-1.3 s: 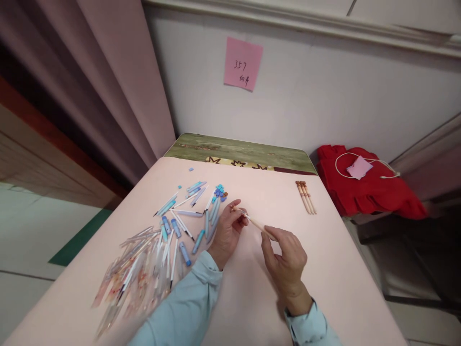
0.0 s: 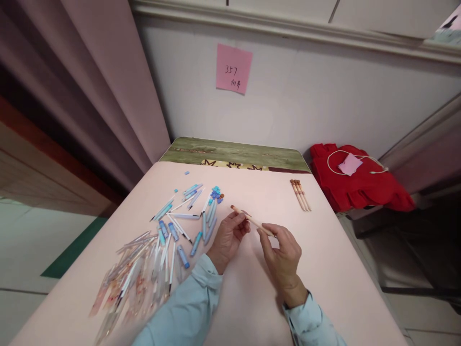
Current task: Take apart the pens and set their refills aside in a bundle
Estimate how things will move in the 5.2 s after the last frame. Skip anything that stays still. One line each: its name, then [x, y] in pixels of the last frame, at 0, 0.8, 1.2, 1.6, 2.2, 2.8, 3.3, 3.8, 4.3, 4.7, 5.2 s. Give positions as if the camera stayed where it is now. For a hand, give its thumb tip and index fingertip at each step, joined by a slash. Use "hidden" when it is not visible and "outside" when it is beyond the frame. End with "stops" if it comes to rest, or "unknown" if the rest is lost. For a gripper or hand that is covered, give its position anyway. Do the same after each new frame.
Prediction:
beige pen barrel with refill: [259, 225] [257, 228] [253, 223] [257, 226] [257, 226] [257, 228] [255, 231] [252, 232] [252, 230] [253, 230] [250, 227]
left hand: [246, 214]/[246, 216] [248, 216]/[248, 216] [240, 211]/[240, 212] [244, 213]/[244, 214] [246, 214]/[247, 216] [249, 216]/[252, 217] [250, 217]/[251, 219] [249, 218]/[254, 222] [244, 214]/[246, 217] [248, 214]/[249, 216] [239, 209]/[240, 210]
right hand: [263, 230]/[264, 228] [261, 230]/[262, 237] [261, 230]/[263, 224] [263, 230]/[262, 234] [263, 230]/[261, 233] [260, 227]/[254, 237] [257, 233]/[256, 228] [254, 233]/[246, 239] [253, 235]/[253, 230] [257, 228]/[246, 240] [252, 234]/[250, 231]

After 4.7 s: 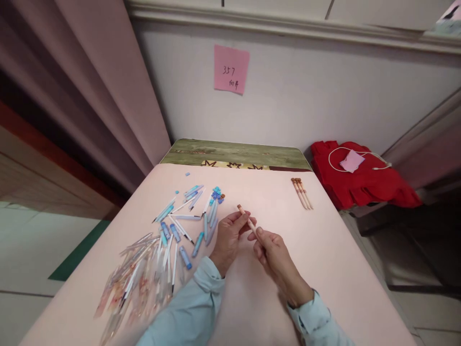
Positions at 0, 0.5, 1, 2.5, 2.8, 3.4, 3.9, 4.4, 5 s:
beige pen barrel with refill: [254, 230] [251, 227] [251, 231] [237, 279] [222, 271] [221, 270] [225, 270] [234, 272] [232, 275]
peach pen top with brown end: [242, 211] [241, 213] [241, 217] [230, 242] [218, 235] [218, 235] [233, 236] [245, 240] [244, 241]
small brown pen topper: [220, 201] [220, 201] [220, 201] [220, 201] [220, 201] [219, 204] [239, 218] [249, 223] [247, 225]
left hand: [249, 214]/[249, 216] [239, 209]/[240, 210] [238, 209]/[240, 211] [233, 253]/[237, 255] [219, 246]/[227, 250] [218, 244]/[227, 247] [230, 247]/[235, 249] [242, 252]/[242, 254] [241, 254]/[242, 256]
right hand: [258, 227]/[247, 240] [253, 234]/[252, 231] [252, 234]/[246, 237] [230, 201]/[230, 201] [220, 199]/[224, 197] [217, 203]/[220, 203] [238, 218]/[241, 212] [254, 224]/[251, 219] [252, 227]/[250, 221]

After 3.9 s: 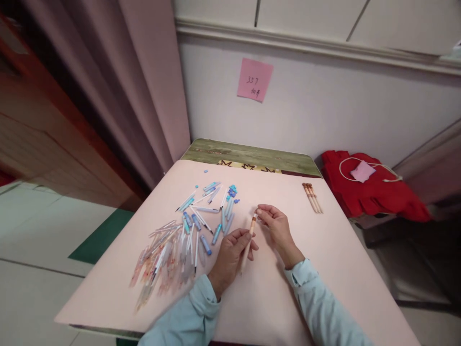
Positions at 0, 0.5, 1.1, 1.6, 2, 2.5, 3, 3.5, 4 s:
beige pen barrel with refill: [246, 253] [252, 256] [250, 258] [250, 259] [252, 263] [254, 246] [261, 246] [262, 247] [265, 240]
peach pen top with brown end: [253, 225] [262, 230] [261, 230] [261, 234] [262, 234] [248, 221] [256, 225] [256, 227] [261, 221]
small brown pen topper: [256, 211] [266, 217] [264, 218] [264, 223] [263, 222] [245, 210] [252, 212] [251, 213] [256, 208]
left hand: [251, 233]/[254, 237] [261, 239]/[260, 242] [260, 241]/[259, 244] [259, 242]/[259, 246] [261, 243]/[261, 247] [256, 236]/[255, 235] [263, 228]/[252, 207] [266, 226]/[256, 209] [265, 220]/[251, 198]
right hand: [257, 210]/[258, 206] [272, 217]/[268, 213] [270, 219]/[267, 214] [268, 223]/[265, 218] [267, 224]/[264, 220] [264, 242]/[260, 237] [259, 254]/[256, 252] [261, 253]/[258, 250] [266, 244]/[266, 246]

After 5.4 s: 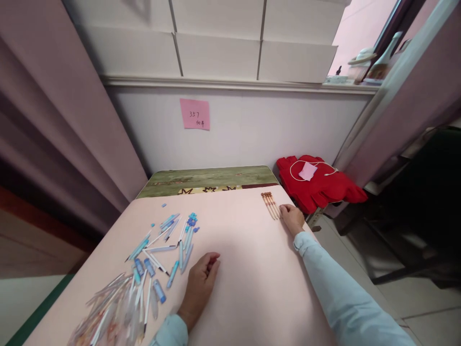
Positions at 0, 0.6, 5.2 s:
left hand: [220, 261]/[221, 258] [220, 259]/[221, 257] [202, 292]/[207, 293]
right hand: [283, 206]/[282, 208] [282, 207]/[281, 210] [209, 282]/[205, 271]

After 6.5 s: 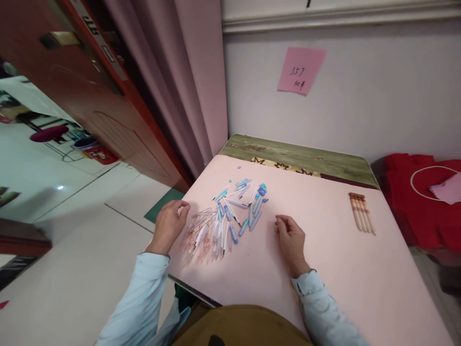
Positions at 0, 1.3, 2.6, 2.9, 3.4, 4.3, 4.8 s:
pale blue pen barrel: hidden hidden [266, 224] [269, 228] [271, 231] [285, 220] [288, 217]
left hand: [188, 207]/[189, 208] [230, 188]/[232, 188] [272, 227]/[267, 228] [266, 223]/[262, 222] [250, 206]/[251, 209] [273, 236]/[271, 235] [277, 244]/[278, 243]
right hand: [279, 220]/[277, 218] [277, 220]/[274, 218] [268, 233]/[268, 225] [272, 235]/[269, 231] [273, 235]/[271, 232] [286, 225]/[282, 220] [287, 225]/[287, 217]

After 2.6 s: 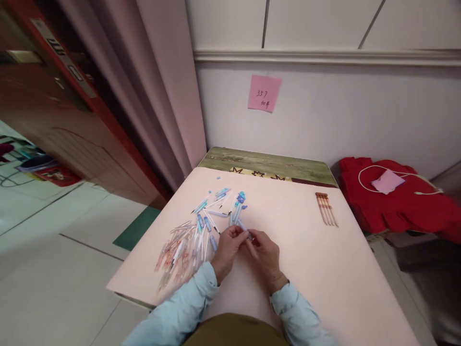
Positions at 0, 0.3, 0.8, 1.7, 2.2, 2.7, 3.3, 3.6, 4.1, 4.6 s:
pale blue pen barrel: [245, 231] [247, 235] [250, 238] [262, 225] [265, 222] [260, 225] stops
left hand: [250, 233]/[246, 235] [244, 229]/[241, 229] [228, 215]/[230, 218] [251, 242]/[251, 241] [256, 250]/[258, 249] [257, 268]/[259, 270] [225, 260]/[227, 251] [214, 280]/[217, 272] [211, 272]/[219, 265] [211, 265]/[219, 259]
right hand: [248, 240]/[248, 232] [251, 241]/[249, 238] [252, 242]/[251, 238] [263, 229]/[260, 225] [264, 229]/[265, 222] [261, 232]/[263, 223] [261, 233]/[261, 228] stops

